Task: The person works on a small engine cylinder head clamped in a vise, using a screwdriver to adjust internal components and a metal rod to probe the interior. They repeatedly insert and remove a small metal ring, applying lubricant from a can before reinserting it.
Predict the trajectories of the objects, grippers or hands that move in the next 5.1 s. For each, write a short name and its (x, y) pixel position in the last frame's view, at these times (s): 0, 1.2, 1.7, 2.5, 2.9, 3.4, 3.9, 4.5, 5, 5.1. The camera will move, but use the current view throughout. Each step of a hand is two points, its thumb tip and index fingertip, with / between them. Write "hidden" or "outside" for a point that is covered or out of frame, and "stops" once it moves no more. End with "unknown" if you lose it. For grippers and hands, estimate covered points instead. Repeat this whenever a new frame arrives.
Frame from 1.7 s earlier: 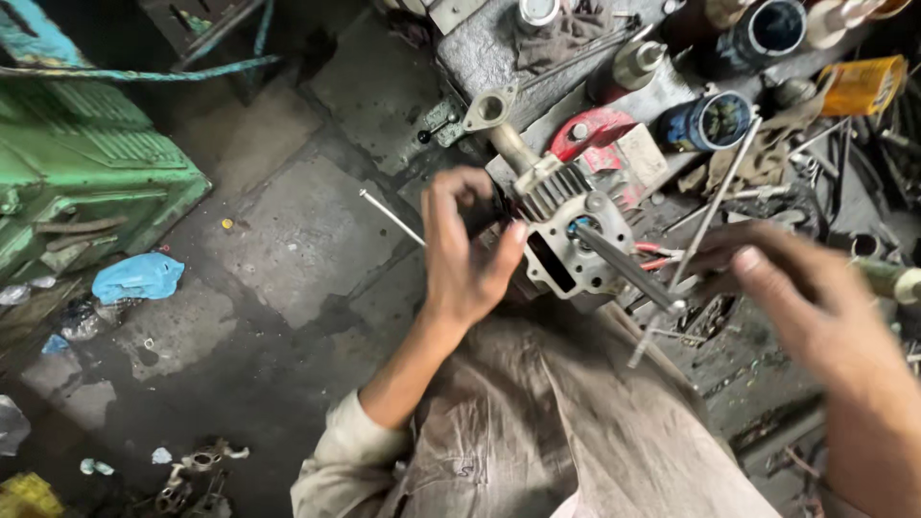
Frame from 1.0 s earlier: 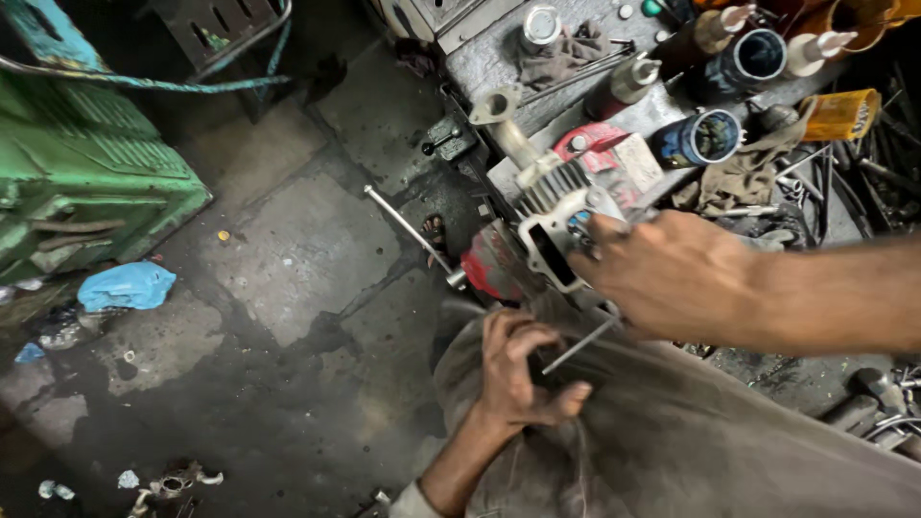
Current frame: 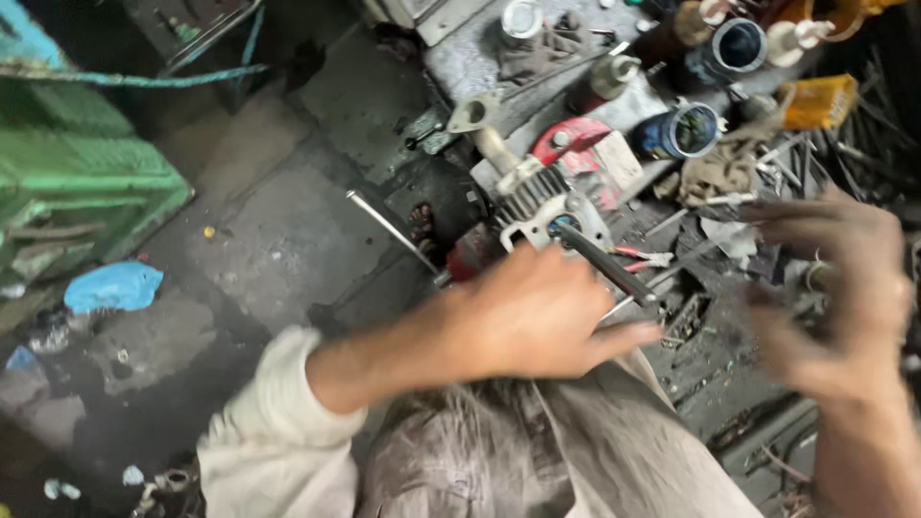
T-handle metal tool with blue tip: (619, 276) (615, 266) (586, 294) (619, 263) (600, 300) (617, 272) (634, 272) (657, 268) (780, 357) (832, 325)
left hand: (636, 338)/(546, 324) (709, 197)/(607, 218) (565, 364)/(548, 300) (731, 202)/(645, 196) (570, 358)/(536, 350) (738, 190)/(750, 140) (787, 177)/(761, 169) (501, 132)/(497, 123) (501, 124)/(498, 112) (492, 121)/(490, 109)
right hand: (735, 291)/(744, 241) (762, 256)/(740, 242) (637, 307)/(591, 258) (752, 281)/(735, 247) (622, 298)/(578, 254) (674, 280)/(657, 266) (756, 350)/(662, 269) (717, 376)/(645, 270) (836, 417)/(795, 416) (869, 402)/(805, 407)

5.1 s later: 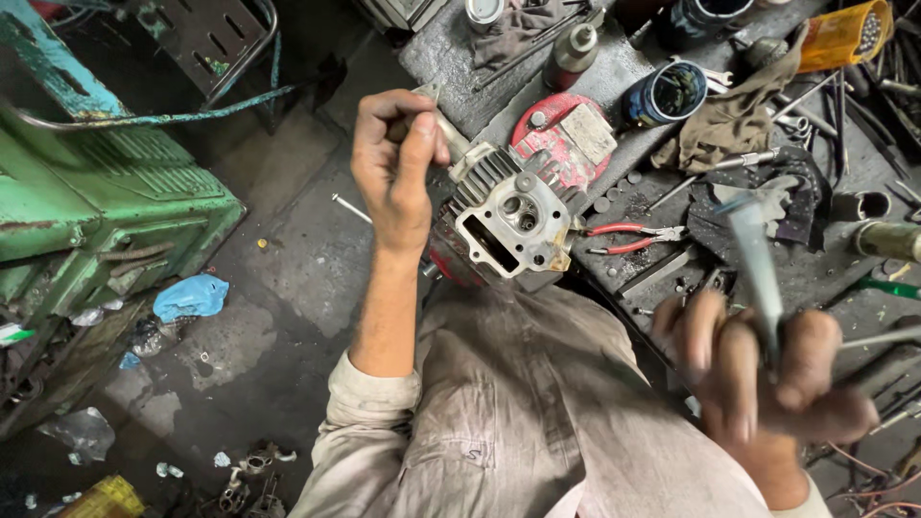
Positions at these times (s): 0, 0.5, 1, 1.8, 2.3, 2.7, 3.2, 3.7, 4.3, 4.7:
T-handle metal tool with blue tip: (763, 295) (692, 231) (662, 215) stops
dirty khaki rag: (734, 119) (734, 119) (728, 130) (572, 264) (717, 225) (601, 236) (502, 235) (511, 231) (843, 213) (729, 166)
left hand: (424, 121)/(420, 110) (463, 153)/(456, 143) (459, 150)/(452, 143) (444, 197)/(438, 180) (459, 211)/(448, 200) (456, 213)/(445, 201) (449, 195)/(436, 185) (443, 186)/(430, 176) (431, 181)/(419, 174) (424, 180)/(414, 173)
right hand: (858, 382)/(785, 391) (647, 251)/(654, 229) (685, 173)/(722, 139) (555, 295)/(566, 241) (671, 262)/(715, 245) (590, 248)/(604, 216) (517, 289)/(499, 209) (507, 268)/(495, 192) (882, 232)/(912, 220) (687, 200)/(706, 176)

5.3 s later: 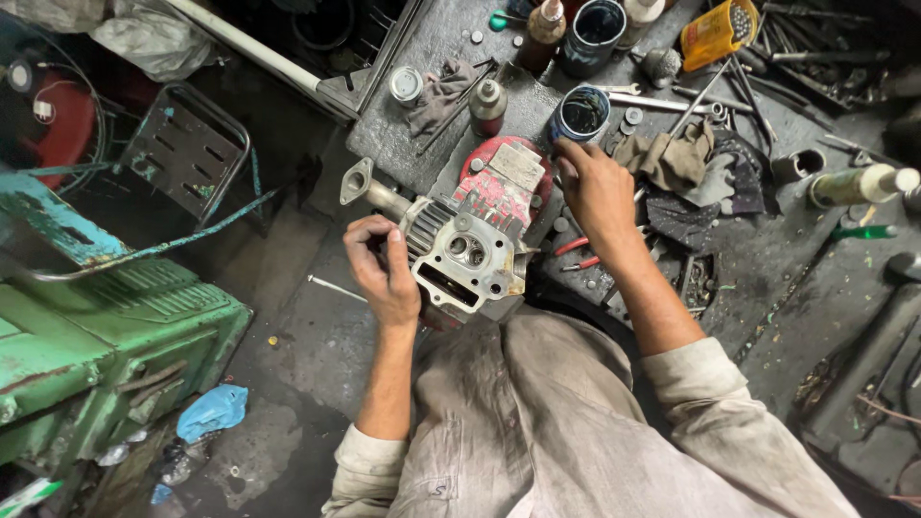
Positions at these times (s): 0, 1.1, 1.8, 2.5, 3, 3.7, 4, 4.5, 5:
thin metal valve rod: hidden (482, 227) (475, 252) hidden hidden hidden hidden hidden (478, 247)
left hand: (394, 233)/(386, 228) (422, 223)/(390, 203) (423, 223)/(423, 190) (422, 221)/(426, 195) (424, 219)/(433, 194) (423, 220)/(416, 184) (419, 218)/(423, 184) (418, 217)/(434, 189) (419, 217)/(430, 195)
right hand: (562, 164)/(560, 146) (496, 232)/(513, 232) (496, 276)/(502, 263) (478, 279)/(478, 252) (473, 280)/(478, 250) (473, 297)/(472, 248) (471, 283)/(471, 252) (464, 254)/(466, 219) (515, 272)/(485, 257)

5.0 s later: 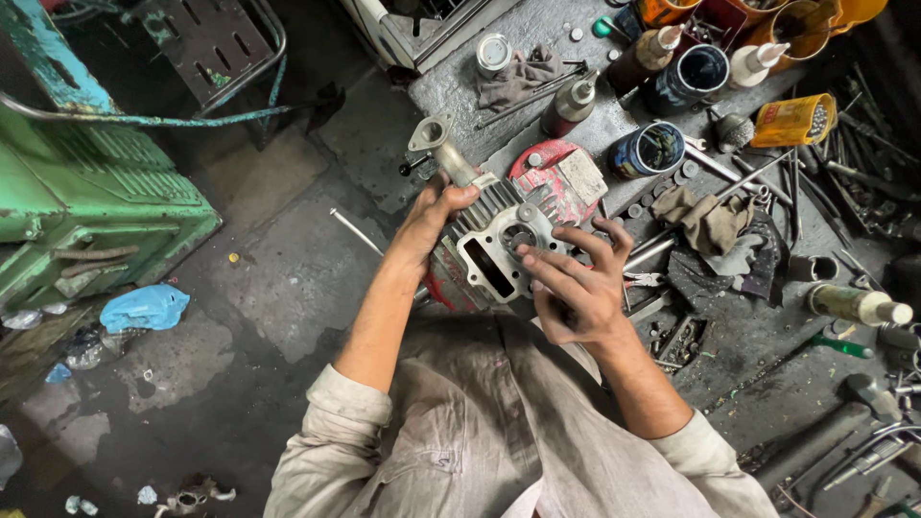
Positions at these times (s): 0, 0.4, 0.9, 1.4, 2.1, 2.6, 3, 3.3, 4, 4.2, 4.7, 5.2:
left hand: (469, 192)/(479, 174) (468, 188)/(478, 171) (467, 186)/(472, 167) (466, 182)/(473, 170) (464, 174)/(474, 173) (465, 180)/(481, 176) (467, 185)/(482, 170) (465, 187)/(477, 172) (485, 236)/(465, 202) (484, 240)/(462, 198) (483, 237)/(464, 197) (475, 213)/(474, 176)
right hand: (543, 278)/(525, 255) (534, 272)/(519, 249) (529, 271)/(511, 246) (533, 263)/(515, 244) (536, 263)/(519, 242) (535, 269)/(518, 250) (530, 271)/(516, 248) (524, 277)/(516, 250) (538, 318)/(521, 282) (540, 324)/(522, 294) (537, 313)/(529, 292) (539, 277)/(530, 268)

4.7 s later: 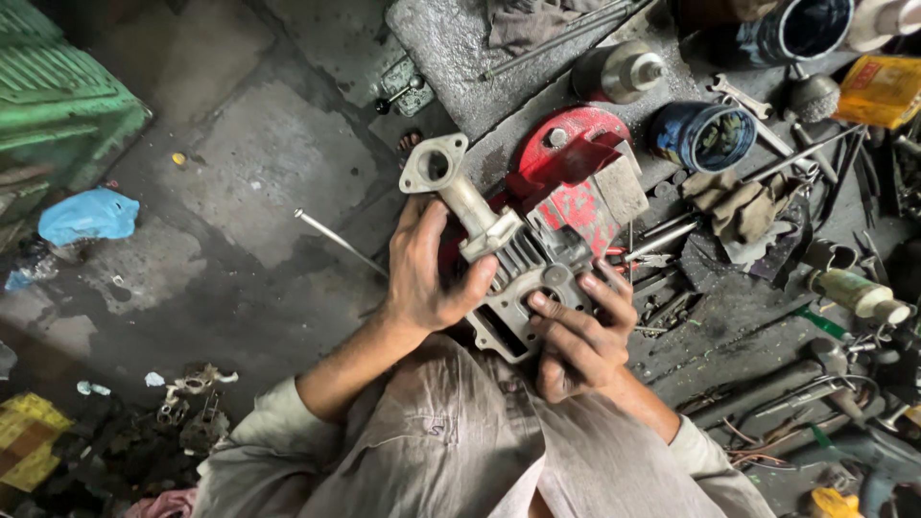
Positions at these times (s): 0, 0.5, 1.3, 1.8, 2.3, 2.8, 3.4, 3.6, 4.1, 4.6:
thin metal valve rod: hidden hidden hidden hidden (537, 299) hidden hidden hidden hidden outside
left hand: (492, 261)/(467, 197) (483, 232)/(479, 156) (475, 209)/(493, 163) (472, 194)/(481, 134) (472, 194)/(476, 135) (476, 209)/(487, 152) (477, 206)/(488, 144) (478, 206)/(481, 146) (465, 170)/(482, 162) (447, 183)/(473, 169)
right hand: (547, 347)/(540, 319) (552, 298)/(545, 297) (541, 302)/(540, 271) (535, 321)/(529, 271) (592, 335)/(597, 314) (559, 322)/(537, 277) (516, 323)/(529, 273) (524, 318)/(538, 266) (518, 292)/(524, 249) outside

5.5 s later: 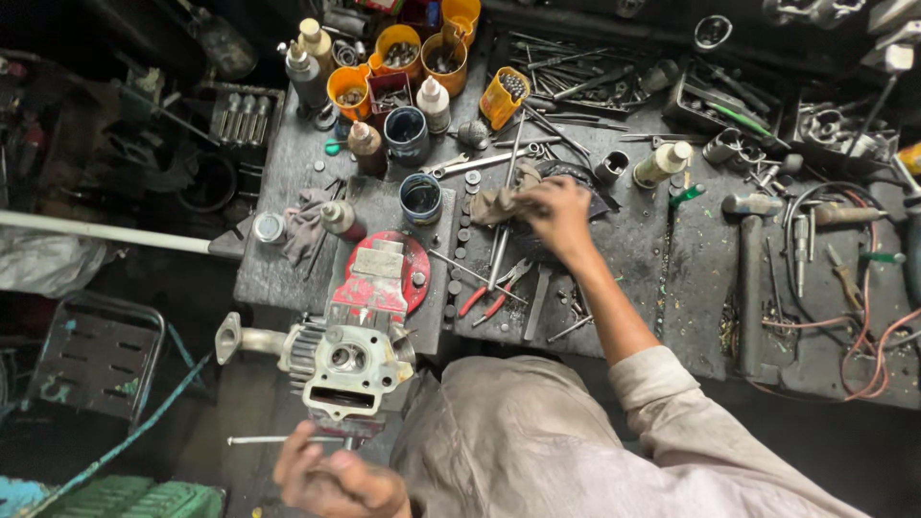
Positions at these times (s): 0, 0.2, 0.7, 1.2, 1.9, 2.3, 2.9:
T-handle metal tool with blue tip: (498, 262) (498, 262) (495, 254) (547, 366) (477, 432) (469, 454) (481, 496)
dirty khaki rag: (507, 200) (606, 158) (665, 242) (579, 290) (493, 390) (492, 421) (622, 350)
left hand: (334, 451)/(315, 441) (427, 411)/(414, 410) (499, 274)/(485, 259) (555, 377)/(544, 351) (496, 461)/(482, 438) (452, 441)/(460, 437) (463, 478)/(473, 483)
right hand: (519, 206)/(516, 187) (635, 164)/(658, 118) (684, 232)/(673, 213) (619, 310)/(573, 302) (490, 412)/(463, 385) (493, 428)/(482, 411) (627, 370)/(652, 327)

